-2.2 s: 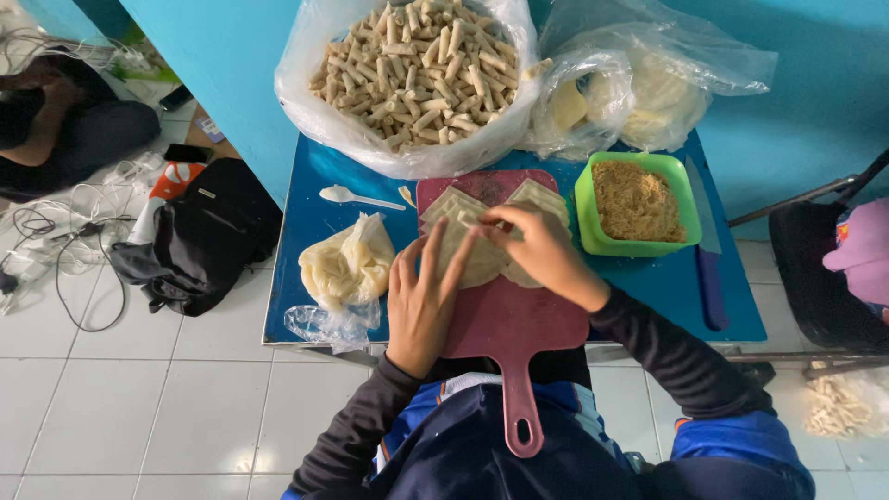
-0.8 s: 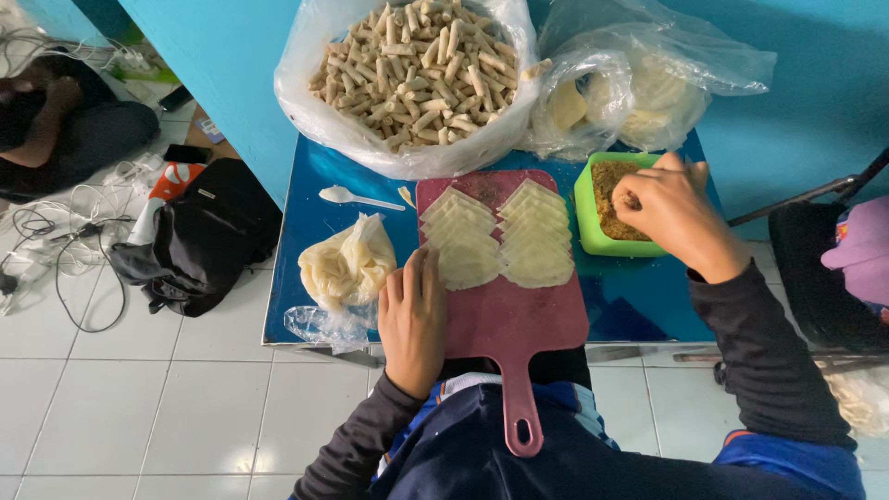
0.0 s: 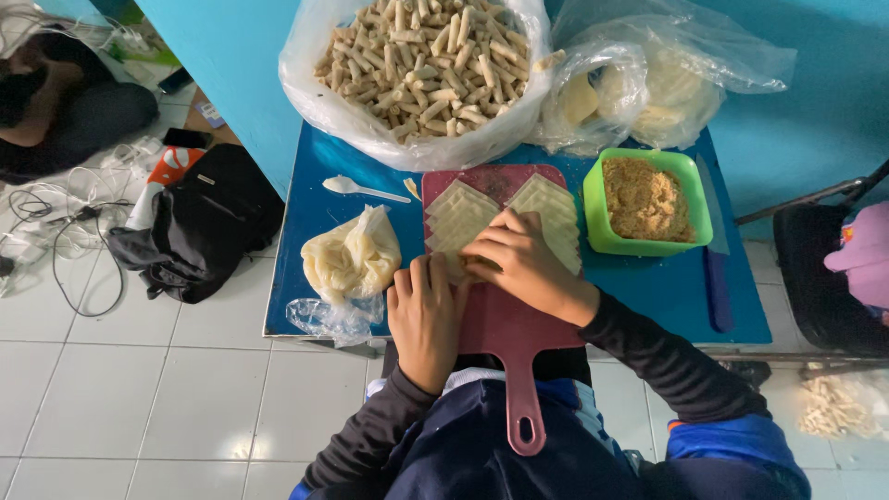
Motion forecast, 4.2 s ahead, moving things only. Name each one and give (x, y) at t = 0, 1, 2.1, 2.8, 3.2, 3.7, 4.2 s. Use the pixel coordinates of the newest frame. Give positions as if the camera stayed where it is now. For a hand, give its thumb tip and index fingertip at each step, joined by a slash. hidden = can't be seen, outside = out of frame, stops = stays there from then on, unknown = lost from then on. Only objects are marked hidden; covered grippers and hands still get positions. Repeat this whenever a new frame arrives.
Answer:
pale spring roll wrapper: (456, 264) (458, 261) (464, 263) (475, 261) (476, 263) (473, 268) (470, 270)
left hand: (465, 279)/(437, 256) (464, 279)/(429, 263) (453, 271)/(442, 266) (458, 274)/(457, 256) (466, 273)/(460, 261) (466, 278)/(459, 265) (460, 293)/(453, 280)
right hand: (470, 272)/(467, 254) (480, 267)/(479, 256) (477, 262)/(484, 253) (507, 264)/(509, 253) (500, 266)/(504, 256) (486, 269)/(482, 258) (499, 279)/(484, 271)

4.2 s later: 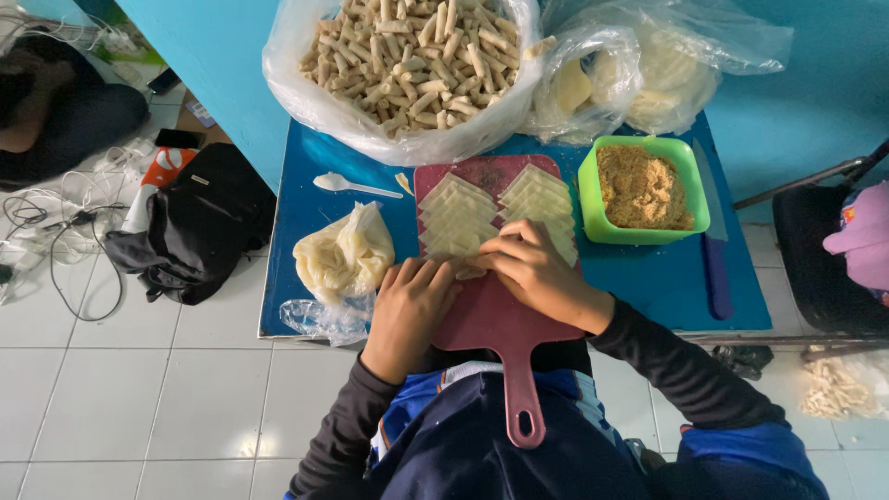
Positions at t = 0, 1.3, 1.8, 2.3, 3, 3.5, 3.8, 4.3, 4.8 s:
pale spring roll wrapper: (467, 264) (470, 258) (468, 255) (467, 256) (467, 241) (461, 230) (462, 217) (480, 203) (492, 200)
left hand: (458, 287)/(451, 274) (452, 278)/(459, 260) (457, 258)/(452, 253) (448, 270)/(453, 244) (449, 262)/(453, 241) (443, 254)/(438, 209) (442, 250)/(438, 207) (452, 254)/(486, 207) (455, 276)/(480, 230)
right hand: (497, 272)/(481, 264) (483, 271)/(479, 253) (476, 259)/(478, 244) (484, 261)/(475, 245) (477, 242)/(475, 229) (487, 246)/(473, 226) (472, 226)/(473, 209) (507, 205)/(484, 207) (508, 208)/(496, 207)

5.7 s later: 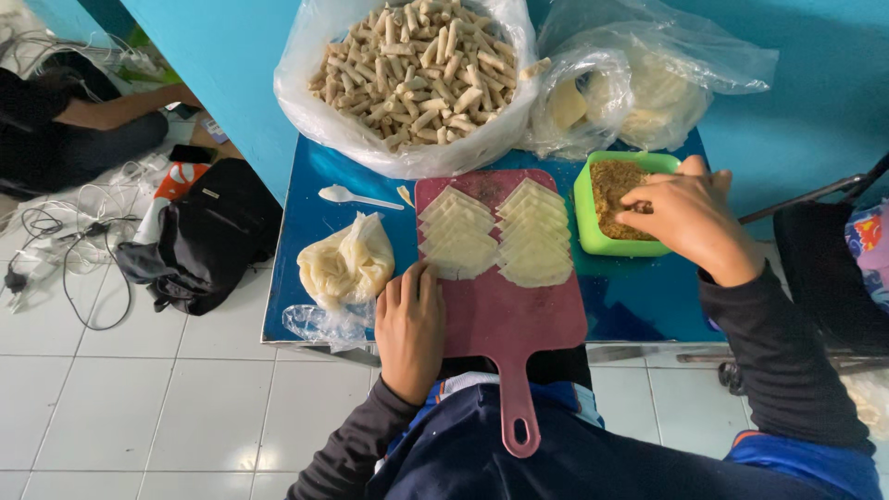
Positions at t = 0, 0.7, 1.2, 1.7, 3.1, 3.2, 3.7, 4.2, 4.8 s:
left hand: (438, 289)/(432, 265) (436, 285)/(424, 262) (460, 285)/(425, 256) (453, 280)/(425, 256) (432, 269)/(425, 265) (436, 265)/(430, 269) (463, 263)/(460, 253) (464, 274)/(467, 260) (454, 280)/(450, 265)
right hand: (622, 221)/(628, 209) (624, 203)/(630, 201) (472, 256)/(471, 251) (469, 265)/(463, 255) (471, 256)/(476, 251) (486, 250)/(482, 246) (499, 261)/(502, 249) (484, 259)/(484, 248) (479, 270)/(471, 258)

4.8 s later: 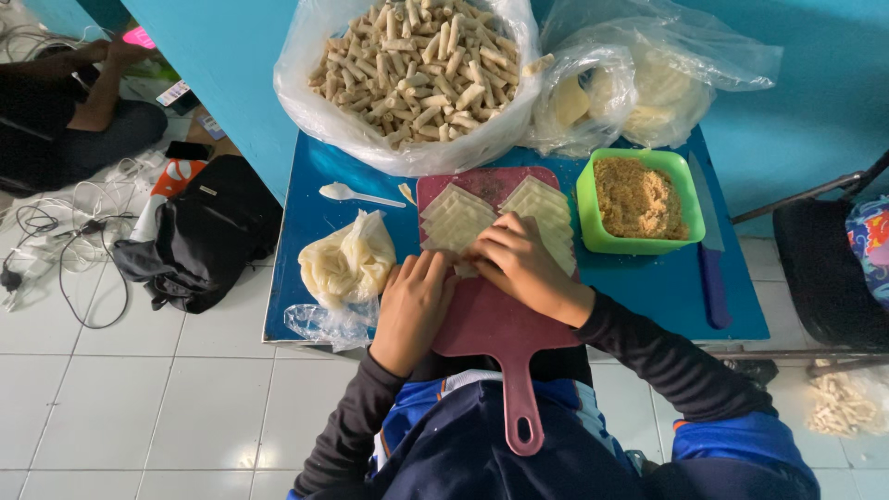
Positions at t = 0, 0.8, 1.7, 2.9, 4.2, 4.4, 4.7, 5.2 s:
left hand: (455, 278)/(451, 263) (455, 254)/(451, 250) (449, 259)/(450, 250) (454, 275)/(457, 260) (460, 268)/(460, 254) (457, 278)/(458, 264) (440, 269)/(444, 250) (451, 258)/(447, 251)
right hand: (479, 267)/(472, 256) (469, 255)/(471, 244) (472, 255)/(468, 245) (465, 255)/(459, 249) (467, 254)/(458, 247) (464, 252)/(455, 248) (468, 254)/(460, 248) (470, 253)/(466, 240)

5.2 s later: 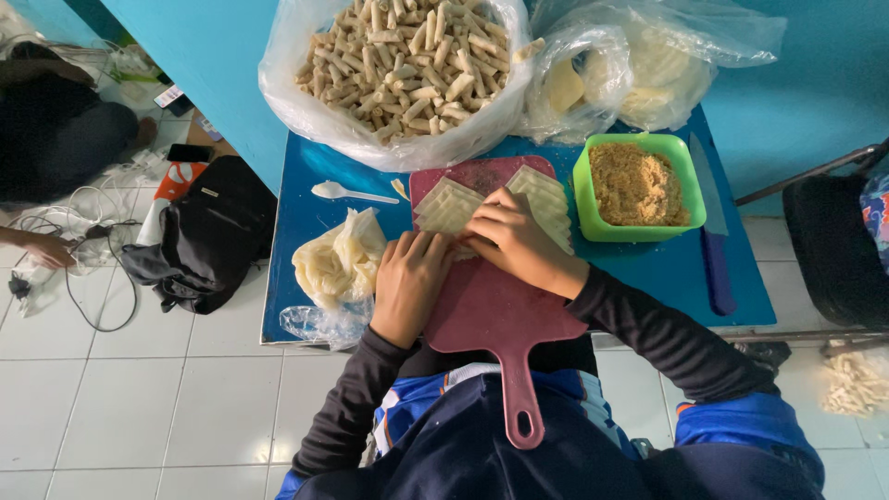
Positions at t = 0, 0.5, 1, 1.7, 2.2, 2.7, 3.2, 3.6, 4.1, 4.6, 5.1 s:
pale spring roll wrapper: (460, 247) (460, 248) (461, 245) (462, 246) (463, 245) (463, 247) (466, 247) (463, 241) (465, 219) (495, 278) (508, 293)
left hand: (451, 252)/(447, 244) (452, 248)/(446, 241) (451, 248)/(451, 236) (447, 248)/(447, 236) (449, 250)/(452, 235) (456, 245)/(446, 234) (455, 253)/(451, 242) (450, 258)/(452, 229) (422, 258)/(420, 215) (448, 256)/(451, 216) (450, 277)/(461, 251)
right hand: (470, 245)/(466, 233) (469, 255)/(470, 237) (473, 246)/(467, 234) (476, 250)/(470, 234) (475, 247)/(473, 232) (473, 248)/(472, 233) (476, 252)/(475, 238) (478, 253)/(469, 237) (472, 234)/(463, 216) (501, 251)/(487, 233) (520, 301)/(507, 281)

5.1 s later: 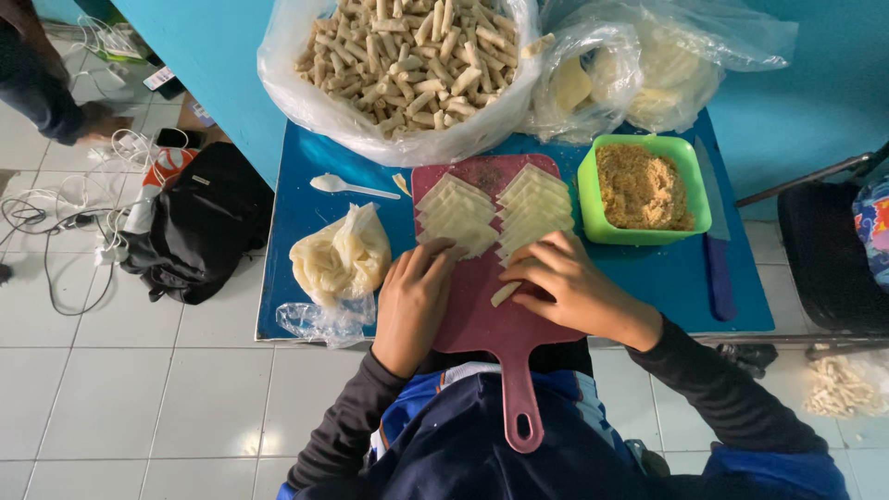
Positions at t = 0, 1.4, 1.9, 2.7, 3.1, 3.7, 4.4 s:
left hand: (448, 274)/(460, 248) (488, 299)/(492, 266) (465, 275)/(461, 241) (442, 260)/(438, 244) (439, 253)/(437, 228) (445, 249)/(438, 225) (422, 252)/(419, 220)
right hand: (518, 300)/(506, 279) (509, 294)/(507, 274) (531, 233)/(521, 222) (633, 185)/(650, 184) (625, 190)/(634, 184) (634, 189)/(634, 180) (637, 176)/(637, 169)

